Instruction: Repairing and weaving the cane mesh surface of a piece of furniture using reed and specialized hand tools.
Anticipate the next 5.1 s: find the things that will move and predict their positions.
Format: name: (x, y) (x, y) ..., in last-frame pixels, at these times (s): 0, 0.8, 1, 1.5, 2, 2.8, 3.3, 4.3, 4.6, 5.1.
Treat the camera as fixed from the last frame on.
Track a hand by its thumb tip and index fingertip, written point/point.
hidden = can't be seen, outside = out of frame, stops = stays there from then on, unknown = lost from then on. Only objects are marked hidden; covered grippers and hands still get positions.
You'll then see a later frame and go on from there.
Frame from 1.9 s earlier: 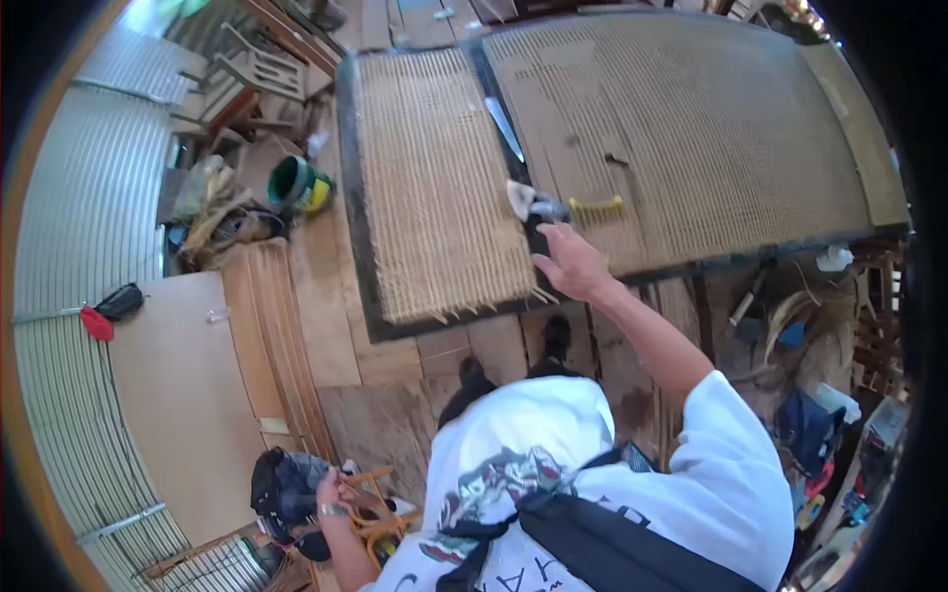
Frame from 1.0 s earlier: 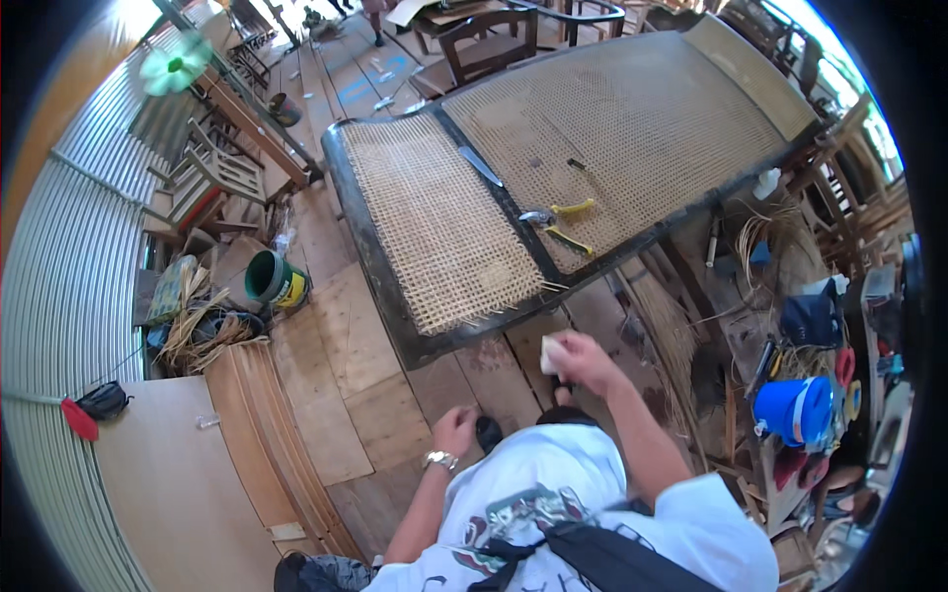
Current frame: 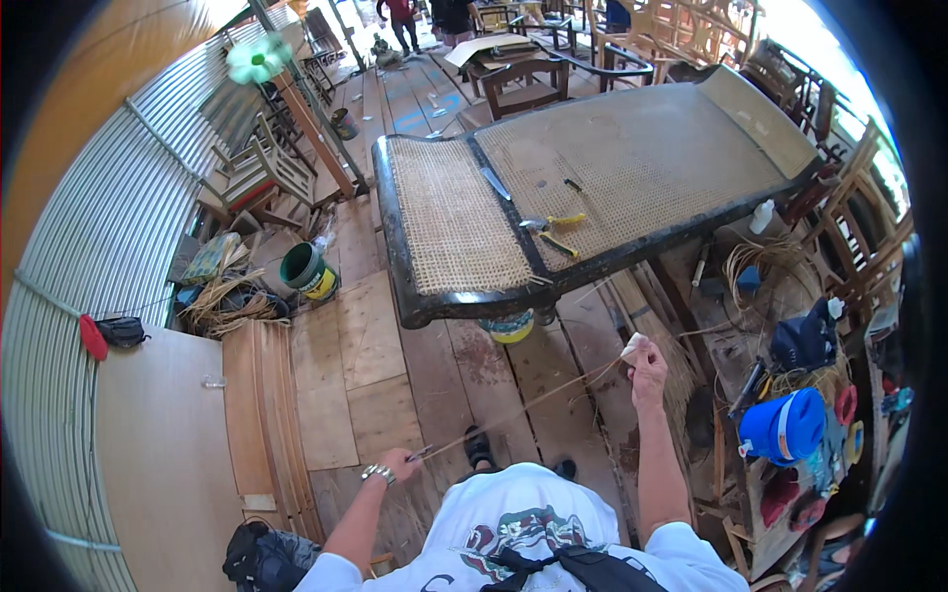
small white cloth: (633, 349) (575, 401) (547, 403) (612, 390) (550, 403) (560, 401) (557, 405) (623, 390) (528, 415) (565, 410)
small dark-handled knife: (418, 453) (541, 411) (530, 403) (409, 402) hidden hidden hidden hidden (510, 411) (438, 417)
long thin cane strand: (526, 406) (591, 392) (584, 382) (520, 394) (584, 375) (507, 409) (523, 411) (523, 402) (523, 398) (517, 423)
left hand: (421, 462)/(411, 468) (540, 423)/(534, 427) (536, 415)/(528, 421) (413, 404)/(406, 404) (465, 395)/(467, 392) (395, 413)/(380, 403) (509, 412)/(502, 413) (419, 452)/(419, 450) (514, 420)/(516, 429) (454, 432)/(443, 437)
right hand: (640, 340)/(631, 339) (583, 394)/(572, 390) (557, 400)/(546, 402) (621, 378)/(608, 381) (559, 384)/(552, 394) (570, 382)/(562, 393) (566, 393)/(557, 397) (639, 385)/(633, 378) (538, 406)/(522, 410) (585, 398)/(580, 409)

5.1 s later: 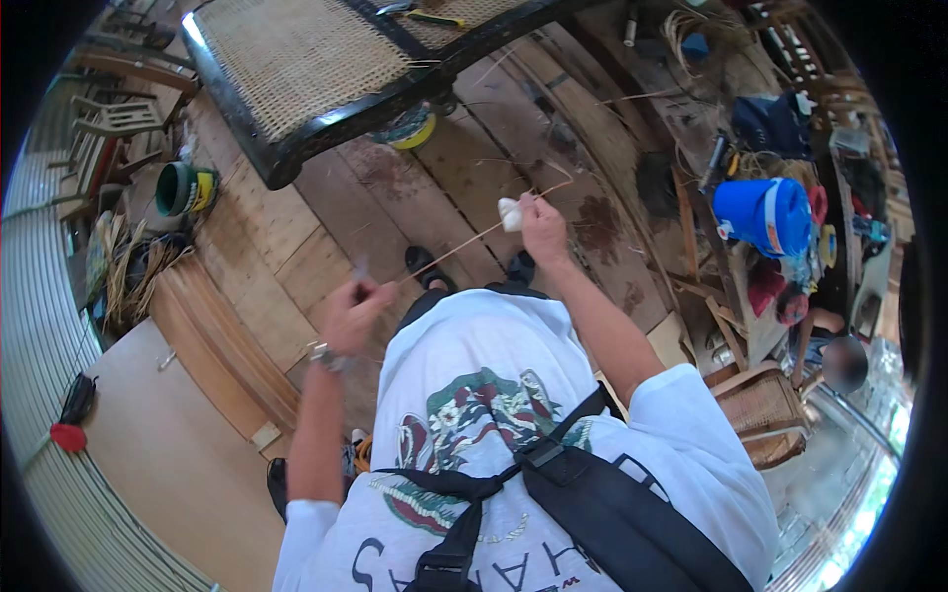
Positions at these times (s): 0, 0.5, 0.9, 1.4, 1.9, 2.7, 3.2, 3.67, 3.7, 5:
small white cloth: (510, 215) (701, 194) (511, 218) (426, 258) (420, 247) (581, 137) (492, 213) (573, 189) (580, 185) (507, 235)
small dark-handled knife: (360, 281) (354, 253) (350, 230) (346, 200) (398, 233) (187, 424) (443, 205) (346, 317) (321, 335) (372, 207)
long thin cane strand: (456, 249) (377, 291) (322, 262) (440, 216) (436, 199) (464, 209) (535, 173) (477, 256) (465, 262) (394, 182)
left hand: (385, 291)/(377, 301) (139, 417)/(136, 426) (297, 295)/(292, 289) (379, 207)/(395, 203) (406, 238)/(422, 258) (211, 415)/(208, 423) (453, 213)/(458, 222) (362, 325)/(364, 330) (333, 341)/(335, 345) (407, 211)/(420, 215)
right hand: (529, 194)/(527, 207) (705, 186)/(703, 179) (521, 201)/(510, 194) (424, 239)/(418, 254) (425, 220)/(416, 236) (589, 126)/(579, 133) (508, 187)/(495, 201) (593, 170)/(590, 181) (601, 166)/(598, 177) (507, 234)/(504, 218)

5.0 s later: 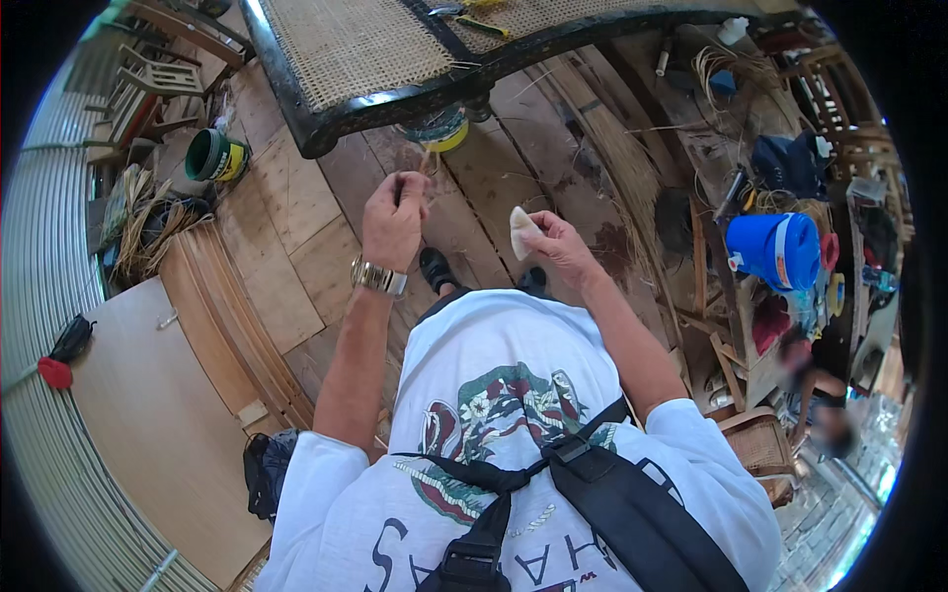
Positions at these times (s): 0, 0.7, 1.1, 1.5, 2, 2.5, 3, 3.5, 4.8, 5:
small white cloth: (523, 232) (494, 234) (570, 200) (491, 193) (526, 158) (529, 44) (515, 2) stops
small dark-handled knife: (398, 184) (472, 236) (339, 273) (327, 298) (315, 325) (306, 348) (336, 196) (286, 173) (234, 158) (264, 132)
long thin cane strand: (424, 163) (501, 186) (459, 229) (466, 211) (386, 242) (384, 223) (380, 195) (376, 156) (405, 179) (348, 137)
left hand: (431, 191)/(443, 198) (471, 244)/(459, 247) (342, 278)/(335, 285) (388, 228)/(383, 218) (370, 264)/(364, 260) (310, 346)/(311, 353) (351, 190)/(356, 196) (310, 160)/(308, 164) (250, 150)/(253, 154) (282, 120)/(284, 126)
right hand: (523, 233)/(522, 220) (490, 204)/(482, 219) (565, 179)/(552, 191) (496, 169)/(489, 185) (538, 138)/(521, 145) (529, 43)/(539, 31) (383, 110)/(381, 123) (445, 147)/(448, 157) (712, 266)/(724, 262) (492, 123)/(498, 115)

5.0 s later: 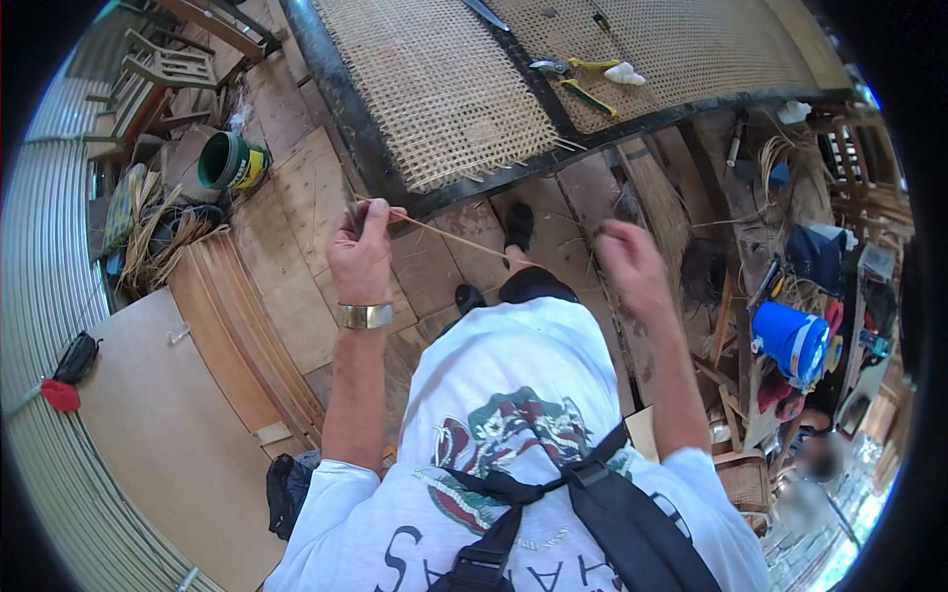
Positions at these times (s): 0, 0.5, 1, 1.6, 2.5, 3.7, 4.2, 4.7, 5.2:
small dark-handled knife: (354, 212) (442, 141) (446, 146) (520, 160) (523, 165) hidden (505, 134) (517, 160) hidden
long thin cane strand: (467, 241) (503, 173) (610, 220) (547, 156) (539, 156) (607, 159) (518, 134) hidden hidden
left hand: (380, 201)/(381, 207) (477, 147)/(468, 148) (463, 145)/(464, 156) (517, 157)/(504, 166) (517, 166)/(504, 170) (524, 161)/(505, 157) (501, 132)/(486, 132) (510, 161)/(500, 176) (509, 164)/(500, 177)
right hand: (612, 247)/(613, 231) (521, 179)/(515, 188) (629, 239)/(625, 238) (571, 159)/(571, 163) (551, 151)/(554, 151) (541, 156)/(539, 152) (527, 134)/(523, 137) (546, 147)/(542, 150) (542, 147)/(543, 151)

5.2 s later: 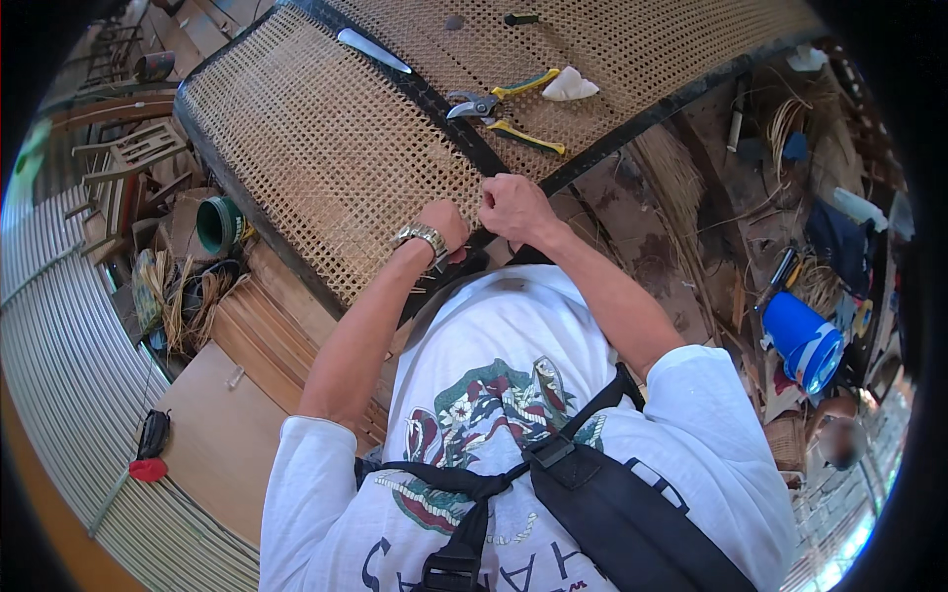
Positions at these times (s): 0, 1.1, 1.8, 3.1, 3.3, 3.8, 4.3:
small dark-handled knife: hidden (463, 217) (440, 223) (410, 211) (404, 209) hidden hidden
long thin cane strand: hidden hidden (458, 216) (432, 205) (428, 203) hidden hidden
left hand: (459, 224)/(454, 241) (452, 218)/(437, 224) (431, 219)/(422, 226) (372, 234)/(345, 246) (401, 213)/(390, 225) (432, 224)/(425, 226) (437, 219)/(431, 220)
right hand: (487, 205)/(491, 204) (486, 217)/(484, 209) (473, 204)/(482, 204) (425, 228)/(421, 206) (445, 203)/(445, 192) (471, 198)/(478, 199) (466, 199)/(474, 200)

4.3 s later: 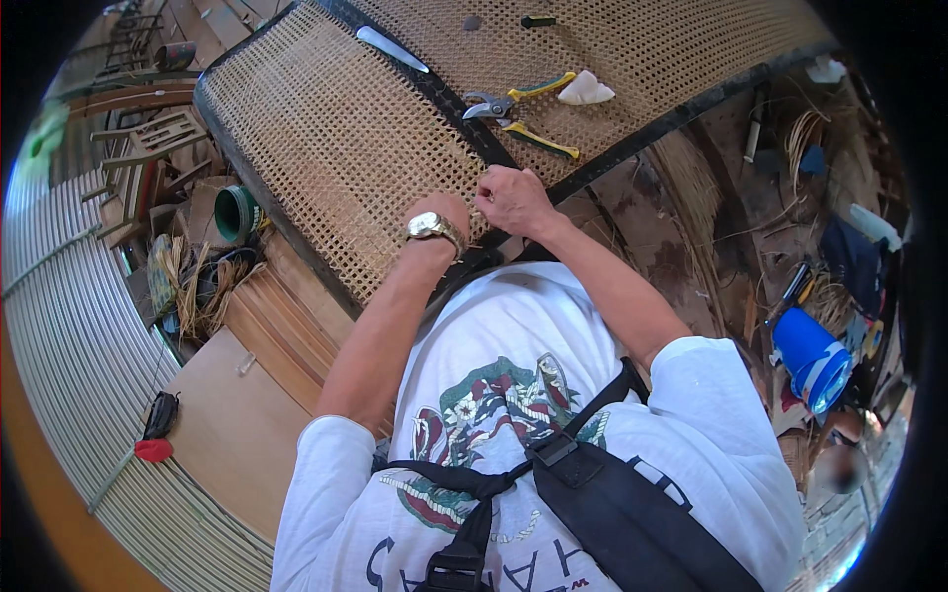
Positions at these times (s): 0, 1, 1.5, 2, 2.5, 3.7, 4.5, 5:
small dark-handled knife: hidden (282, 206) (401, 214) (372, 217) (260, 202) hidden (441, 213) (443, 219)
long thin cane strand: hidden (528, 221) (611, 250) (421, 215) (313, 194) (523, 188) (499, 228) hidden
left hand: (451, 217)/(444, 217) (305, 210)/(291, 222) (404, 225)/(392, 225) (391, 205)/(382, 214) (283, 185)/(282, 199) (370, 189)/(378, 183) (432, 218)/(427, 219) (435, 221)/(431, 233)
right hand: (480, 198)/(488, 200) (552, 231)/(567, 221) (686, 293)/(694, 292) (442, 219)/(438, 207) (333, 199)/(343, 194) (594, 133)/(595, 139) (486, 199)/(482, 197) (489, 194)/(486, 188)

